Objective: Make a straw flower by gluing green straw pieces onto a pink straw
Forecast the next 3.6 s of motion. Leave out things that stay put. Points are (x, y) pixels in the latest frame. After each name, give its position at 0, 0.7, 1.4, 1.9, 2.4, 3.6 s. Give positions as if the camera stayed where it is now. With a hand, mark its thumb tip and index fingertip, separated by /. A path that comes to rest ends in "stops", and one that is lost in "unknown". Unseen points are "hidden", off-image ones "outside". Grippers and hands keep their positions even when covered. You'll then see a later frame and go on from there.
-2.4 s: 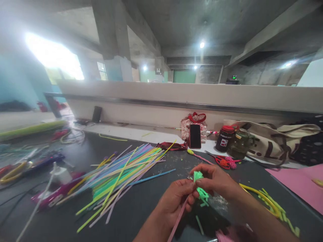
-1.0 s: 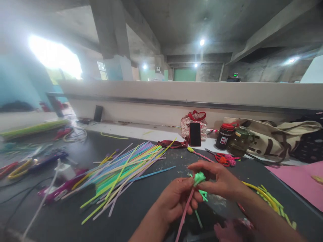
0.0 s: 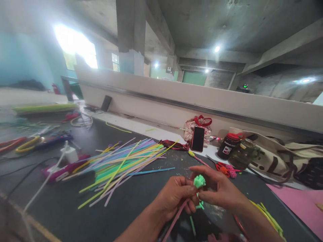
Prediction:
left hand: (199, 189)/(197, 193) (203, 192)/(199, 189) (200, 189)/(196, 189) (196, 182)/(199, 192) (199, 187)/(201, 196) (189, 175)/(189, 178)
right hand: (199, 195)/(191, 172) (200, 187)/(196, 181) (199, 188)/(194, 185) (207, 194)/(197, 166) (199, 182)/(194, 178) (224, 183)/(225, 188)

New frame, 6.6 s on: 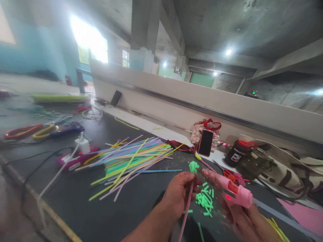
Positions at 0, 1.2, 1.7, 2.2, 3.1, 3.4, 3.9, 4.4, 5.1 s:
pink straw with green flower head: (188, 202) (191, 201) (186, 203) (189, 213) (191, 208) (192, 205) (193, 210) stops
short green straw piece: hidden hidden hidden hidden (214, 183) (208, 180) (209, 183) (208, 183) (204, 179)
left hand: (195, 176)/(195, 177) (196, 176)/(196, 179) (191, 173)/(192, 174) (196, 178)/(198, 179) (199, 182)/(202, 185) (198, 181)/(201, 184) (203, 186)/(203, 191) (205, 189)/(206, 194) (204, 185)/(206, 193)

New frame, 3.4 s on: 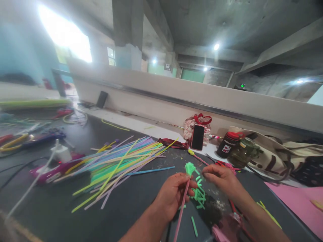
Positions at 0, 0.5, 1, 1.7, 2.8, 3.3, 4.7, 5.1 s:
pink straw with green flower head: (183, 202) (185, 206) (183, 206) (183, 205) (183, 199) (182, 206) (190, 209) (184, 208)
left hand: (189, 177)/(192, 179) (194, 181)/(194, 186) (196, 183)/(197, 189) (195, 180)/(197, 188) (195, 178)/(196, 184) (202, 186)/(201, 193) (199, 193)/(206, 197) (198, 189)/(199, 193)
right hand: (205, 176)/(204, 176) (204, 178)/(204, 180) (201, 175)/(200, 178) (198, 172)/(198, 176) (202, 174)/(197, 166) (202, 190)/(196, 188) (205, 194)/(199, 165) (200, 204)/(196, 165)

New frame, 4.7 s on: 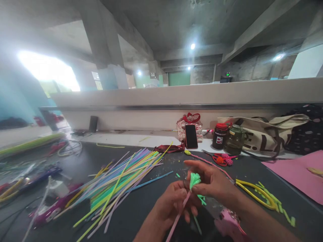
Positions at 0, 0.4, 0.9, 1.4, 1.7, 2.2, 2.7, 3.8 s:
left hand: (188, 192)/(197, 193) (188, 188)/(192, 190) (185, 183)/(189, 189) (187, 182)/(189, 184) (187, 181)/(188, 185) (182, 179)/(186, 185) (187, 182)/(195, 188) (193, 187)/(194, 193)
right hand: (194, 190)/(185, 164) (189, 201)/(183, 165) (186, 187)/(183, 166) (185, 184)/(183, 165) (186, 183)/(184, 164) (191, 173)/(188, 163) (192, 171)/(187, 165) (193, 174)/(187, 166)

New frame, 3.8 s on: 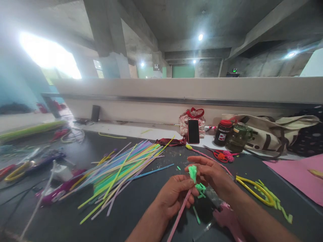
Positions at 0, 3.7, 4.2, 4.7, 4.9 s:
pink straw with green flower head: (184, 204) (184, 200) (183, 198) (176, 207) (177, 211)
pink hot glue gun: (227, 219) hidden hidden hidden (224, 228)
left hand: (195, 181)/(196, 186) (188, 174)/(188, 178) (187, 174)/(187, 176) (179, 167)/(181, 169) (181, 168)/(183, 170)

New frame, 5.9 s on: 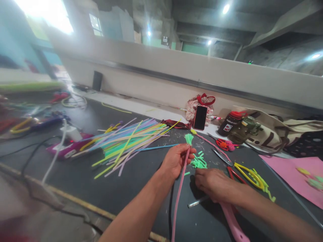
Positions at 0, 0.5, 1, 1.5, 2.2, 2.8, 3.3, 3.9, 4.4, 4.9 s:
pink straw with green flower head: (182, 178) (188, 170) (190, 170) (188, 169) (189, 170) (189, 169) (187, 168) (191, 167) stops
short green straw piece: (205, 167) (211, 148) (201, 146) (200, 146) (199, 146) (198, 145) hidden hidden hidden hidden
left hand: (190, 146)/(192, 148) (195, 150)/(197, 152) (196, 150)/(197, 153) (197, 151)/(198, 154) (197, 151)/(198, 154) (198, 151)/(197, 155) (197, 149)/(196, 154) (202, 153)/(202, 157) (202, 152)/(198, 156) (199, 150)/(203, 158)
right hand: (201, 183)/(202, 189) (213, 143)/(212, 142) (204, 145)/(204, 147) (204, 145)/(203, 148) (202, 144)/(202, 147) (200, 144)/(199, 146) (207, 143)/(205, 136) (198, 154)/(198, 152) (197, 153)/(197, 151) (214, 147)/(201, 136)

